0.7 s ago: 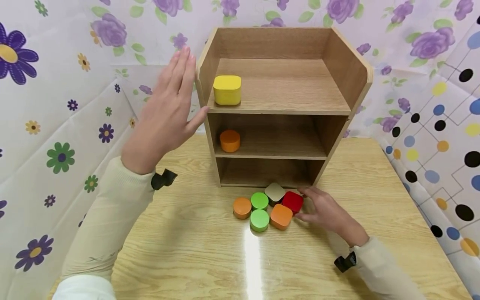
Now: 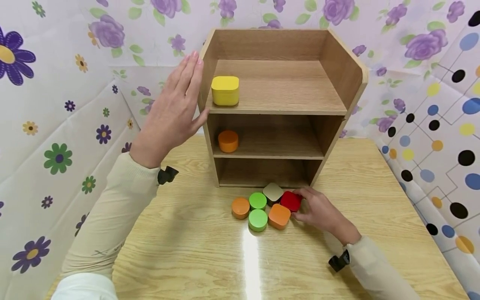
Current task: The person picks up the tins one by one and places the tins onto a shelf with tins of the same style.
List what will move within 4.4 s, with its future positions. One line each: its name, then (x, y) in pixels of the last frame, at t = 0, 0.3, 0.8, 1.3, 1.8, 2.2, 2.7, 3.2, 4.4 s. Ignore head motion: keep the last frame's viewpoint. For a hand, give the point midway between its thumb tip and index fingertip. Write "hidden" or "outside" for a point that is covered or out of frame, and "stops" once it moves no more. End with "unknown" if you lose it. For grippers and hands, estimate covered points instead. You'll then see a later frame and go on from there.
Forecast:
red square tin: (290, 202) (292, 201) (297, 197) (291, 183) (286, 132) (274, 94) (262, 86) (259, 91) (257, 92)
right hand: (289, 202) (290, 201) (296, 196) (290, 182) (285, 132) (275, 94) (263, 85) (262, 89) (277, 82)

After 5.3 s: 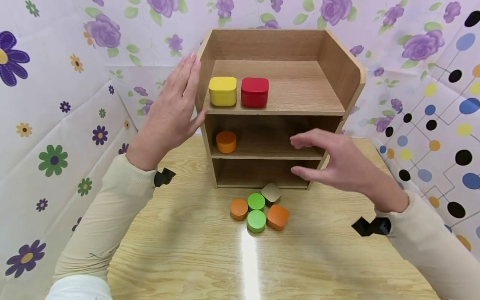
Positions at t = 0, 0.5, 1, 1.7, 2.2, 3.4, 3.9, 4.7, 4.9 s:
orange square tin: (277, 217) (277, 217) (277, 217) (278, 217) (278, 217) (279, 219) (279, 220) (284, 212) (286, 207)
right hand: (288, 158) (285, 192) (279, 210) (275, 217) (274, 216) (276, 216) (276, 217) (281, 209) (283, 205)

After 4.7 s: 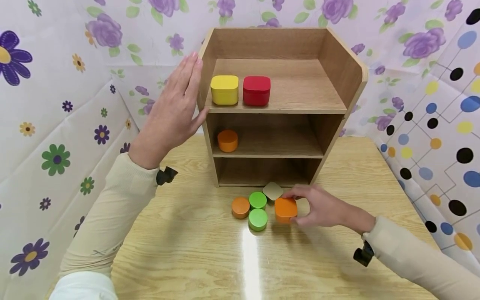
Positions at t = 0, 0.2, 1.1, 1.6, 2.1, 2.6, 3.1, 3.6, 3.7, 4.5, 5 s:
orange square tin: (286, 210) (288, 206) (294, 169) (297, 131) (303, 96) (293, 89) (291, 91) stops
right hand: (282, 208) (284, 203) (291, 166) (295, 130) (300, 96) (291, 88) (288, 90) (289, 88) (290, 85) (314, 94) (301, 141)

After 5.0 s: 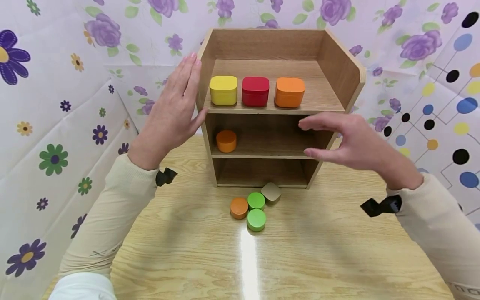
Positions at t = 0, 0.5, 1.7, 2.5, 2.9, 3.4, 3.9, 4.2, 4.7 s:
gold square tin: (271, 193) (271, 193) (271, 194) (273, 197) (274, 197) (275, 198) (279, 199) (283, 201) (297, 193)
right hand: (299, 141) (279, 179) (269, 191) (270, 196) (271, 196) (273, 197) (276, 197) (280, 199) (295, 191)

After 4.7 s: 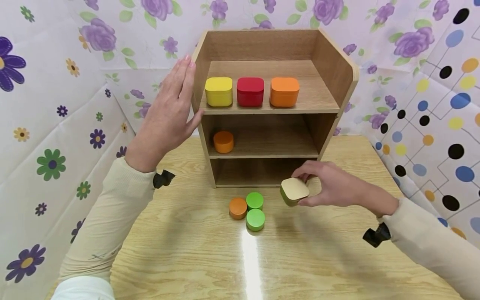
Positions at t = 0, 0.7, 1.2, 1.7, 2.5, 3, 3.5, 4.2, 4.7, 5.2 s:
gold square tin: (294, 192) (328, 143) (344, 101) (333, 83) (320, 86) (317, 89) stops
right hand: (292, 190) (326, 146) (344, 105) (331, 86) (319, 89) (317, 90) (316, 91) (318, 87) (313, 93) (284, 139)

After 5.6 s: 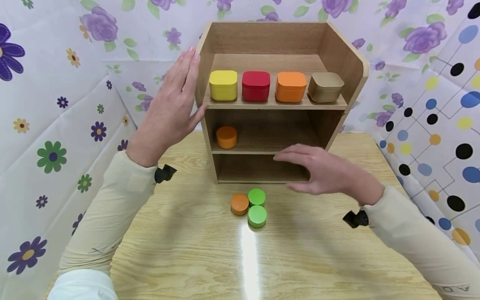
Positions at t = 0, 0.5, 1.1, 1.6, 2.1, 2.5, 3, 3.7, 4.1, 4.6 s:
green round tin: (257, 197) (257, 197) (257, 197) (257, 197) (258, 198) (261, 199) (265, 196) (264, 184) (262, 162) (261, 140)
right hand: (277, 173) (261, 191) (256, 196) (256, 196) (256, 197) (258, 198) (262, 196) (261, 184) (260, 163) (260, 143)

